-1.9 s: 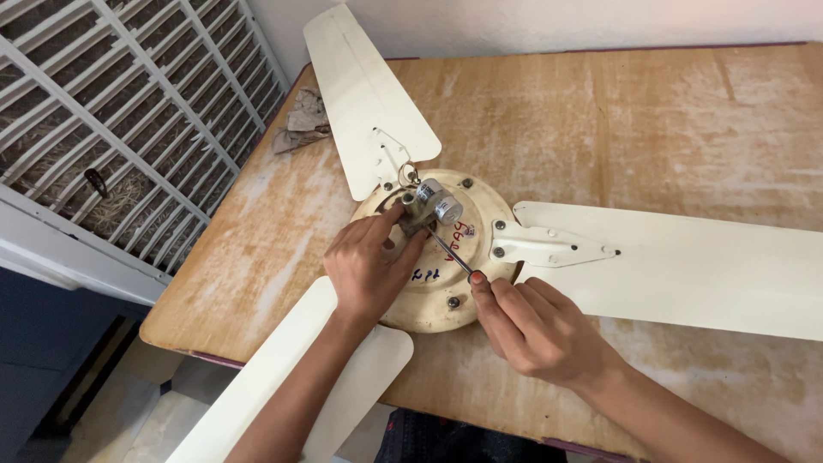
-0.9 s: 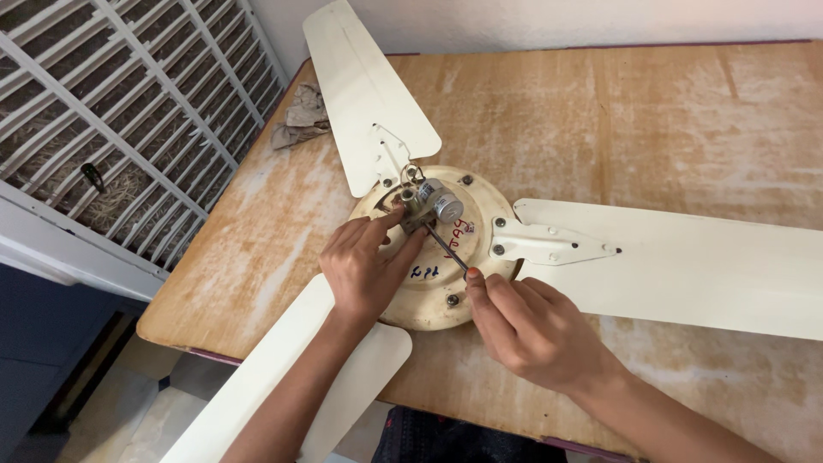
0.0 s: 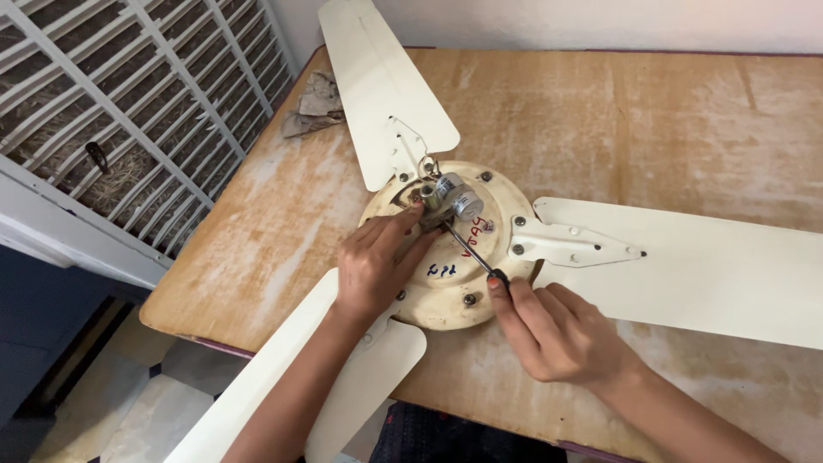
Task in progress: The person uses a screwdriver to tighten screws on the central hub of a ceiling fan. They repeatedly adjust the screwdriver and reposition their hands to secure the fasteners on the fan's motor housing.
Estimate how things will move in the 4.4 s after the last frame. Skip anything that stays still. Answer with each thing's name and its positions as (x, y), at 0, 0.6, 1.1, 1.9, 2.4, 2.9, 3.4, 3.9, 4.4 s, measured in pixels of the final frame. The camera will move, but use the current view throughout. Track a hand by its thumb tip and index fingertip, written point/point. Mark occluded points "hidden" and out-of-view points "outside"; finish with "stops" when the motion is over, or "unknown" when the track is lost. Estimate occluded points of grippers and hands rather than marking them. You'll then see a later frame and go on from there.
right hand: (516, 291)/(503, 276) (498, 290)/(504, 268) (498, 289)/(495, 272) (487, 285)/(499, 260) (510, 280)/(511, 270) (506, 278)/(505, 267) (497, 280)/(505, 266) (496, 282)/(504, 272) (500, 286)/(499, 272)

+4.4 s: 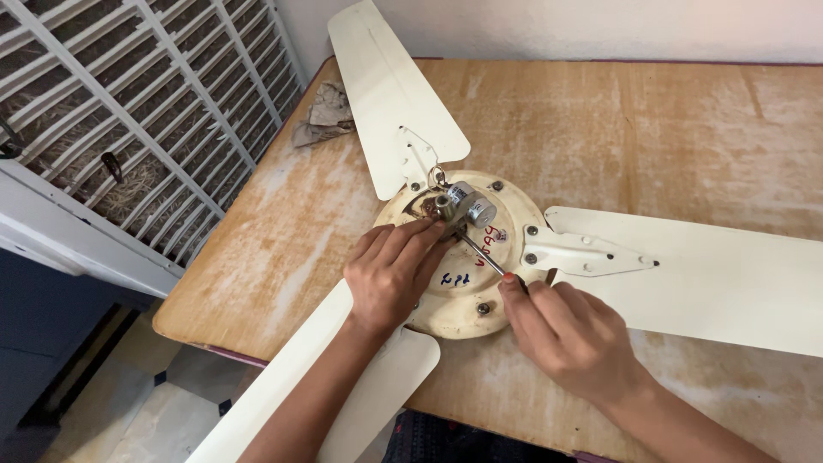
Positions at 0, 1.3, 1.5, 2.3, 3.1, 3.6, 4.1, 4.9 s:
right hand: (513, 296)/(513, 283) (508, 303)/(514, 270) (514, 303)/(511, 274) (506, 313)/(502, 282) (506, 308)/(504, 272) (507, 307)/(505, 271) (506, 314)/(502, 277) (513, 313)/(497, 297)

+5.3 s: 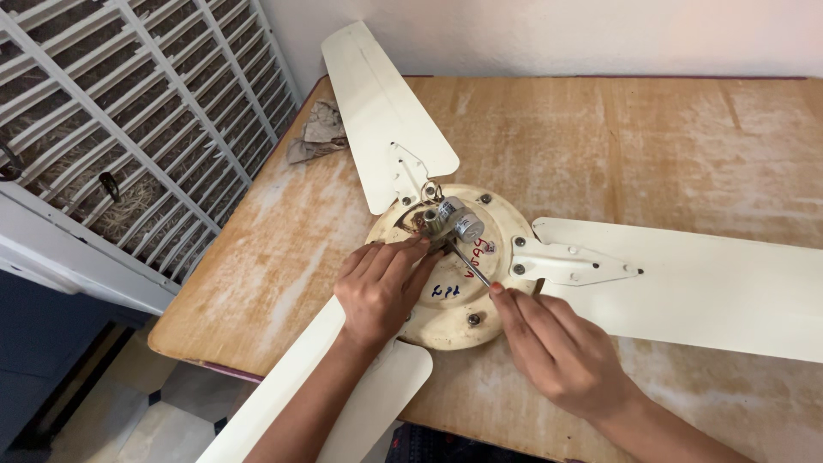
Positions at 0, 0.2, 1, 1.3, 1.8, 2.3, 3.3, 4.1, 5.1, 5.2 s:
black-handled screwdriver: (495, 291) (498, 291) (501, 290) (501, 289) (500, 291) (504, 291) (497, 296) (499, 294) (515, 268) (527, 250)
right hand: (513, 307)/(503, 284) (495, 308)/(505, 277) (505, 303)/(505, 279) (507, 307)/(499, 286) (517, 309)/(492, 296) (519, 307)/(509, 277) (513, 315)/(498, 284) (507, 311)/(499, 279) (525, 288)/(523, 244) (537, 268)/(536, 236)

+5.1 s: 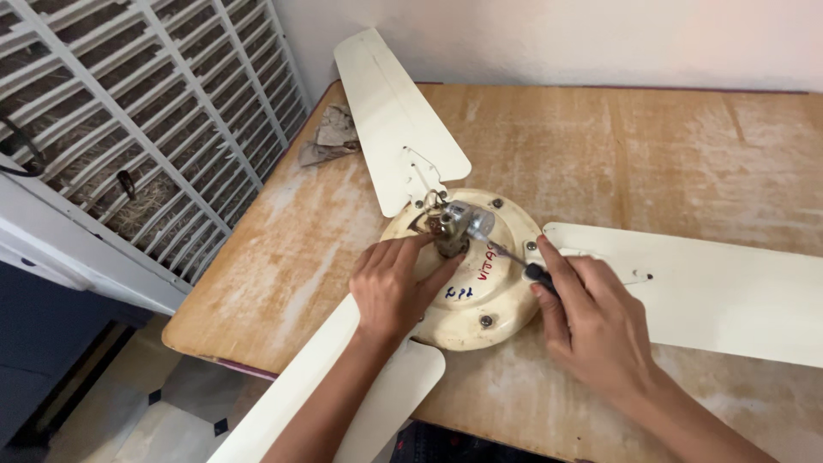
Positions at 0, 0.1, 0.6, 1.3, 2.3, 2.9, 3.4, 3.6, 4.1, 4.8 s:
black-handled screwdriver: (532, 270) (544, 254) (519, 211) (527, 217) (520, 227) (545, 238) (556, 290) (550, 293) stops
silver fan capacitor with clamp: (468, 220) (468, 220) (475, 223) (483, 220) (480, 217) (486, 219) stops
left hand: (457, 255)/(427, 240) (456, 255)/(428, 241) (469, 258)/(445, 254) (472, 256)/(451, 249) (469, 256)/(449, 246) (471, 257)/(459, 241) stops
right hand: (541, 290)/(541, 247) (554, 271)/(554, 240) (495, 222)/(494, 221) (501, 227)/(500, 218) (495, 232)/(496, 223) (519, 224)/(521, 211) (566, 304)/(568, 280) (560, 309)/(561, 286) (552, 312)/(552, 293) (551, 312)/(551, 299)

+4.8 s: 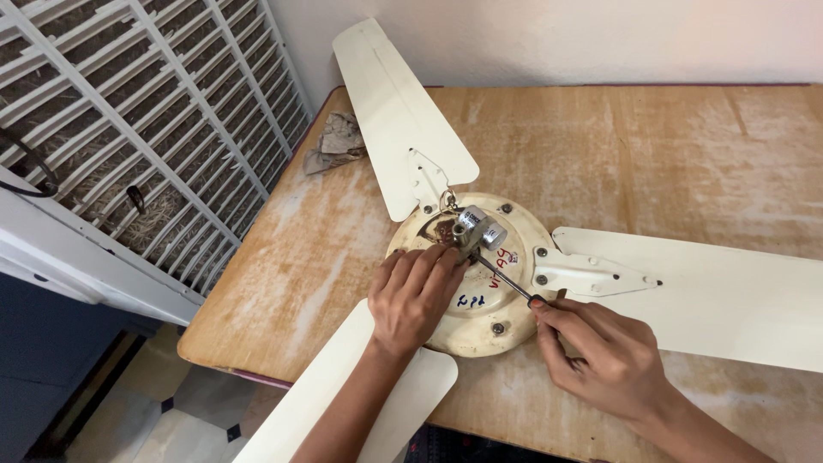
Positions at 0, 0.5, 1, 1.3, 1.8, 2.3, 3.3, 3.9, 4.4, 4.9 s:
right hand: (543, 319)/(542, 306) (541, 320)/(541, 309) (535, 316)/(537, 287) (534, 317)/(532, 289) (538, 323)/(529, 292) (531, 322)/(529, 294) (537, 319)/(527, 295) (552, 306)/(538, 284) (533, 300)/(544, 279) (527, 310)/(530, 285)

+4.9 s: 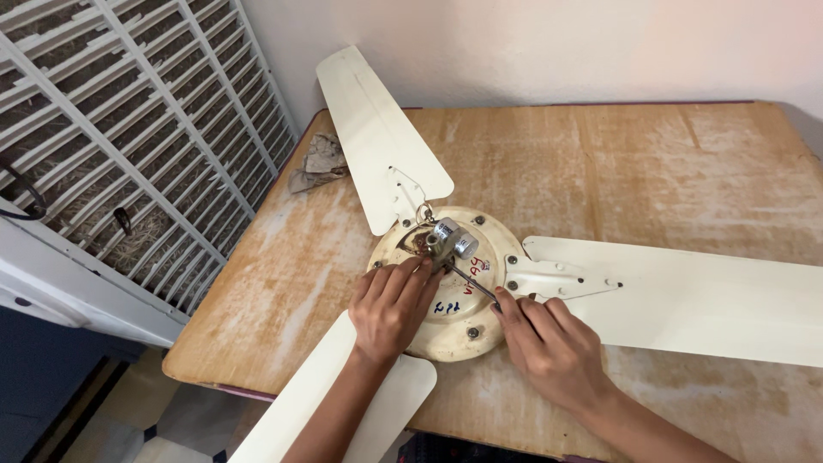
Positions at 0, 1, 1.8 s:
right hand: (500, 313)/(501, 288) (502, 314)/(504, 291) (516, 328)/(493, 305)

